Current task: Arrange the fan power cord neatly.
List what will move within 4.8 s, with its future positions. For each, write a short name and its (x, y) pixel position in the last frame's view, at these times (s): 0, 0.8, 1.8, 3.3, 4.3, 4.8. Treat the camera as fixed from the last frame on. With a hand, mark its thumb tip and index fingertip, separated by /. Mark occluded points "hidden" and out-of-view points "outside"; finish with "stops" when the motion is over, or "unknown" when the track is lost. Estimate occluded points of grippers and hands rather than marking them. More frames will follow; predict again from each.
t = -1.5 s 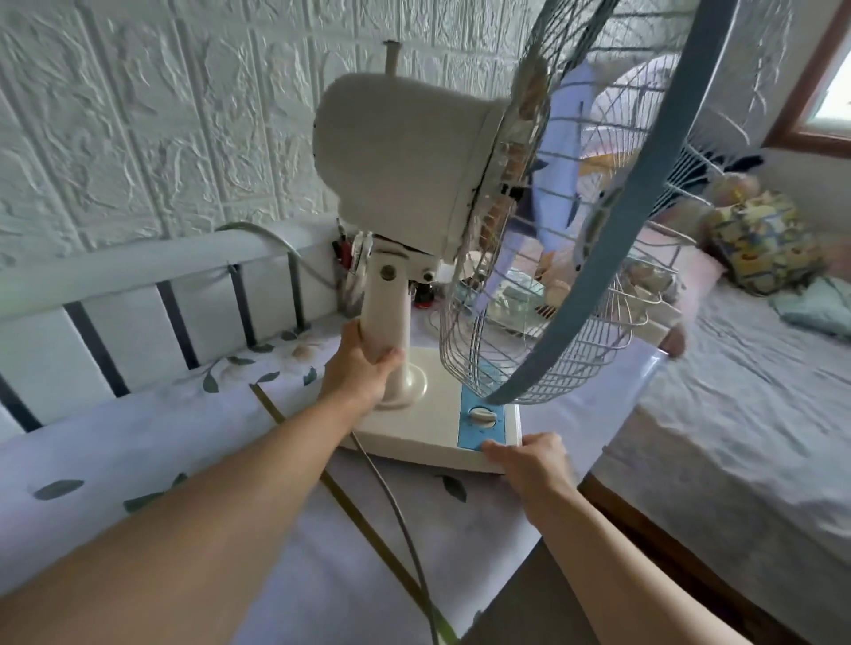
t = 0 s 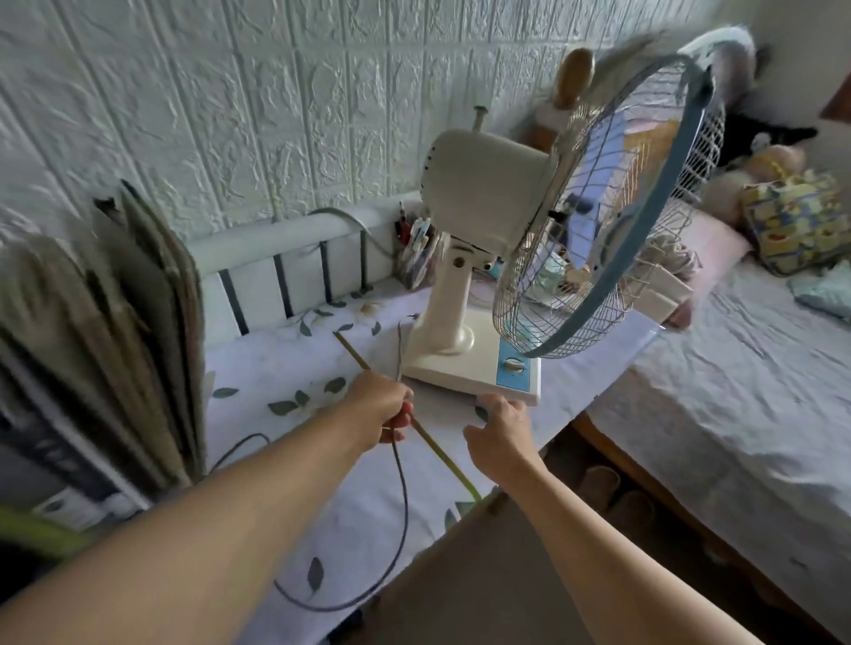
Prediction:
gray fan power cord: (404, 512) (230, 633) outside hidden outside outside
left hand: (400, 393)/(417, 397) (173, 356)/(208, 409) unknown
right hand: (469, 424)/(475, 396) (245, 375)/(224, 363) unknown

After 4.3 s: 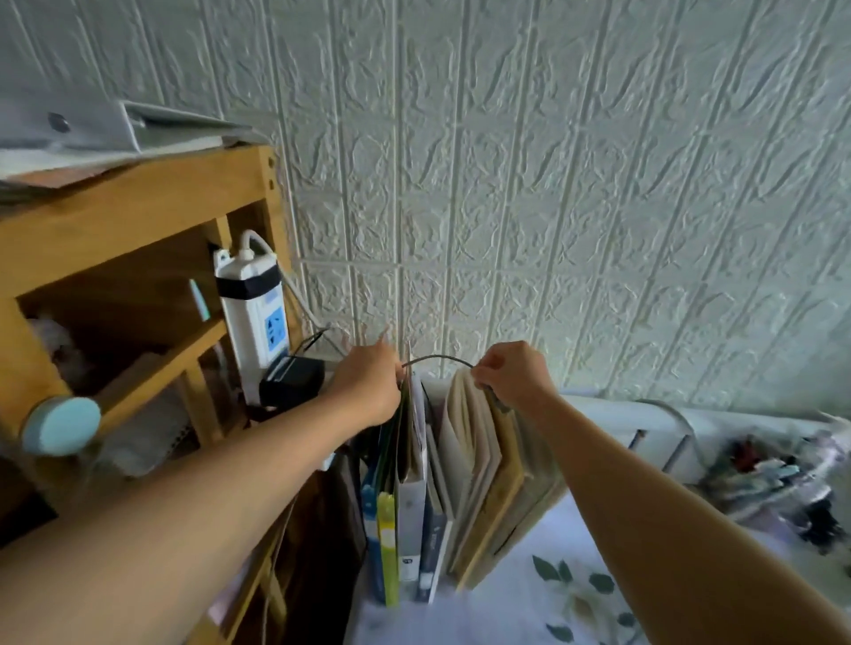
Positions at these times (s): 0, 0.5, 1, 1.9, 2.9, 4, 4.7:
gray fan power cord: (436, 356) (432, 370) outside outside stops
left hand: (376, 386)/(398, 375) (385, 404)/(391, 390) (406, 429)/(412, 406) outside outside (826, 633)/(766, 571) outside/(777, 602)
right hand: (477, 373)/(477, 380) (473, 378)/(467, 369) (516, 421)/(533, 384) outside outside outside outside

